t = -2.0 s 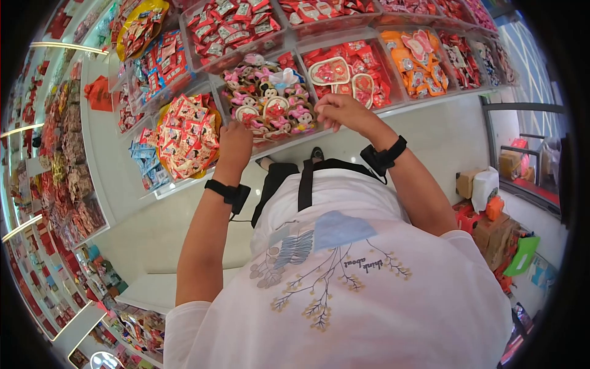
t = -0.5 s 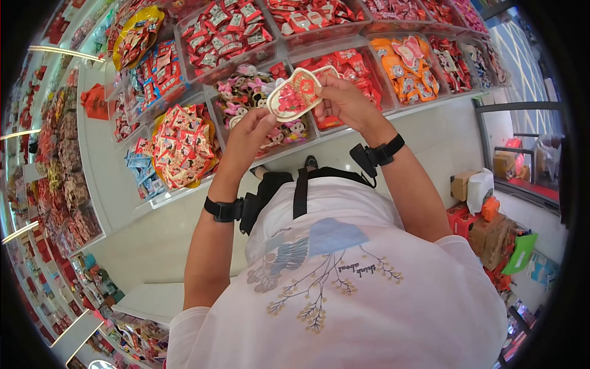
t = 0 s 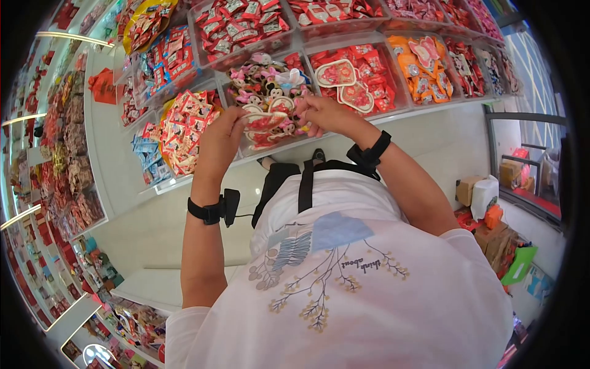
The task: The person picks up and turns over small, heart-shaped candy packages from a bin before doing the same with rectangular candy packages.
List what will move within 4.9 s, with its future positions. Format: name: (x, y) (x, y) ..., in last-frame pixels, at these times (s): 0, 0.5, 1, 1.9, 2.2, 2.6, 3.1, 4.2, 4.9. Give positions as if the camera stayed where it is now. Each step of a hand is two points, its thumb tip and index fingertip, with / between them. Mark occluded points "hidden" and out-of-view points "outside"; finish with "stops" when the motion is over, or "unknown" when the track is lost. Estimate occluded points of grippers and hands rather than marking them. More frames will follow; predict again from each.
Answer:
heart-shaped candy package with cream border: (267, 123) hidden hidden hidden hidden hidden hidden (283, 134) (283, 134)
heart-shaped candy package with cream border: (336, 73) (336, 73) (339, 72) (305, 86) (290, 112) (310, 123) hidden (309, 129) (309, 129)
heart-shaped candy package with cream border: (356, 97) (356, 97) (356, 97) hidden hidden hidden (360, 94) (353, 82) (287, 86)
left hand: (245, 123)/(244, 114) (275, 137)/(277, 131) (283, 131)/(283, 123) (280, 90)/(286, 90) (277, 104)/(277, 101) (301, 120)/(300, 115) (310, 123)/(310, 117) (252, 126)/(252, 124) (270, 98)/(274, 96)
right hand: (306, 115)/(300, 114) (327, 106)/(323, 105) (356, 76)/(356, 77) (327, 81)/(328, 83) (330, 85)/(325, 88) (351, 86)/(346, 89) (368, 86)/(366, 86) (364, 80)/(367, 82) (303, 93)/(293, 92)

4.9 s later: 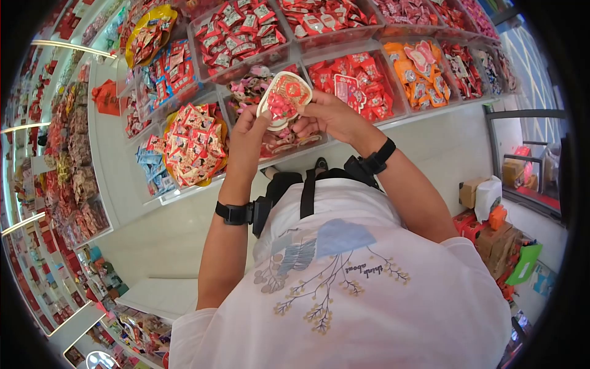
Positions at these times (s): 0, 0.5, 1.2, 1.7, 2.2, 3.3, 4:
heart-shaped candy package with cream border: (284, 100) (252, 101) (255, 121) (255, 124) hidden (253, 124) (253, 124)
large red cartoon candy card: (348, 90) (348, 90) (348, 90) (348, 90) (351, 94) (348, 96) (362, 66)
left hand: (268, 111)/(273, 109) (238, 102)/(236, 95) (244, 115)/(243, 112) (251, 131)/(253, 128) (251, 130)/(253, 125) (254, 140)/(252, 132) (279, 125)/(273, 104)
right hand: (300, 105)/(290, 104) (317, 108)/(315, 111) (322, 117)/(320, 119) (322, 119)/(320, 121) (355, 90)/(358, 87) (357, 89)/(358, 89) (376, 66)/(376, 70)

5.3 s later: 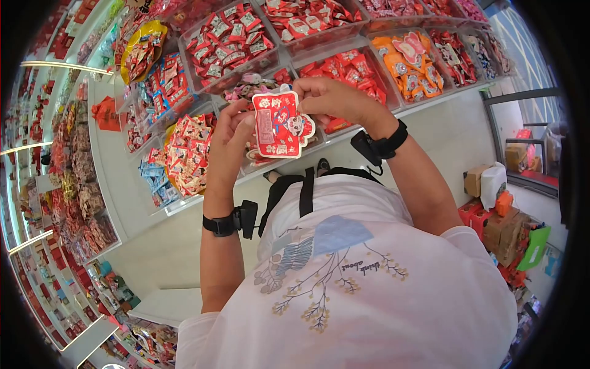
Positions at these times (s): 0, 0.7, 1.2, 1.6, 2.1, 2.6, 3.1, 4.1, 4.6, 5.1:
large red cartoon candy card: (281, 125) (273, 118) (274, 128) (279, 132) (283, 136) (283, 133) (283, 132) (271, 122) (264, 124) (269, 133)
left hand: (249, 117)/(248, 104) (248, 127)/(251, 126) (250, 132)/(256, 131) (256, 135)/(262, 133) (265, 141)/(265, 138) (264, 152)/(265, 147) (262, 152)/(264, 146) (262, 134)/(269, 124) (259, 131)/(259, 124) (263, 137)/(264, 130)
right hand: (298, 108)/(300, 110) (294, 111)/(295, 118) (292, 118)/(294, 124) (295, 121)/(300, 126) (304, 128)/(300, 125) (308, 128)/(302, 122) (308, 130)/(303, 124) (304, 130)/(300, 125) (310, 134)/(304, 131) (301, 138)/(299, 136)

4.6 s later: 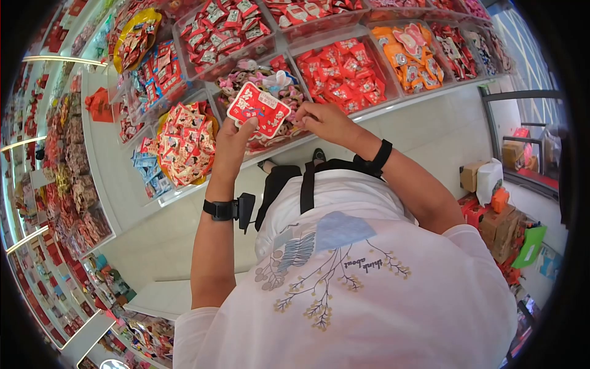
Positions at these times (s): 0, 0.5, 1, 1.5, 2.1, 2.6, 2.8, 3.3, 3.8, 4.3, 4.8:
large red cartoon candy card: (259, 110) (264, 120) (277, 126) (269, 122) (280, 134) (285, 136) (284, 137) (289, 136) hidden hidden hidden
left hand: (253, 117)/(254, 111) (257, 124)/(259, 117) (275, 127)/(276, 120) (267, 126)/(264, 113) (276, 138)/(279, 126) (275, 140)/(273, 129) (272, 143)/(271, 137) (283, 140)/(281, 133) (289, 132)/(294, 127) (212, 136)/(203, 129) (188, 163)/(181, 160)
right hand: (307, 122)/(300, 119) (298, 125)/(295, 124) (292, 127)/(297, 128) (297, 119)/(291, 122) (301, 121)/(293, 121) (301, 122)/(293, 121) (302, 120)/(294, 119) (300, 124)/(295, 126) (306, 116)/(300, 117) (309, 112)/(303, 113) (280, 110)/(275, 110)

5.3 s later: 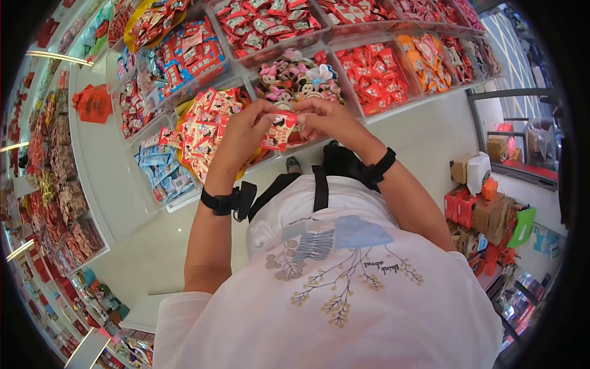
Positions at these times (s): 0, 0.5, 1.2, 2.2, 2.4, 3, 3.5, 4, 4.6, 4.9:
small red and cream rectangular candy packet: (279, 130) (304, 109) (301, 99) (323, 79) stops
small red and cream rectangular candy packet: hidden hidden hidden hidden hidden hidden hidden hidden (270, 106) (287, 109)
left hand: (272, 118)/(272, 116) (295, 112)/(292, 114) (298, 103)/(300, 105) (321, 75)/(316, 71) (321, 74)/(316, 70) (269, 92)/(260, 86) (198, 148)/(195, 138) (185, 148)/(184, 146) (245, 104)/(247, 106) (265, 108)/(267, 111)
right hand: (302, 117)/(296, 113) (323, 103)/(321, 102) (313, 111)/(311, 112) (354, 93)/(350, 94) (352, 90)/(349, 91) (348, 87)/(344, 90) (349, 86)/(346, 90) (347, 86)/(346, 90) (288, 103)/(282, 103) (301, 107)/(298, 109)

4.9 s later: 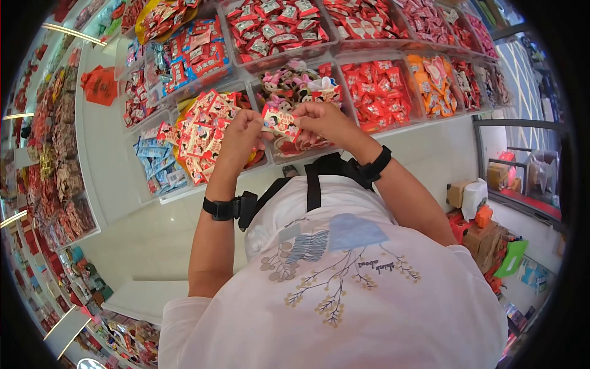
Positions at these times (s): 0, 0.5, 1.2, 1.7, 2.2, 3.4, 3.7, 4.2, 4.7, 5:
small red and cream rectangular candy packet: (281, 123) (329, 95) (326, 97) (324, 98) (324, 99) (326, 97) (326, 97) hidden hidden hidden
small red and cream rectangular candy packet: hidden hidden hidden hidden hidden (212, 145) (268, 140) (314, 109) (327, 96) (328, 97)
left hand: (260, 118)/(262, 121) (248, 131)/(251, 131) (245, 138)/(249, 140) (241, 142)/(243, 143) (239, 142)/(242, 143) (219, 149)/(206, 147) (266, 150)/(256, 147) (269, 130)/(265, 126) (249, 141)/(246, 140) (248, 145)/(246, 143)
right hand: (296, 121)/(294, 121) (345, 91)/(343, 88) (342, 93)/(339, 91) (337, 100)/(337, 91) (337, 101)/(337, 91) (311, 118)/(311, 110) (283, 136)/(275, 125) (327, 106)/(327, 106) (342, 100)/(343, 98) (344, 101)/(344, 98)

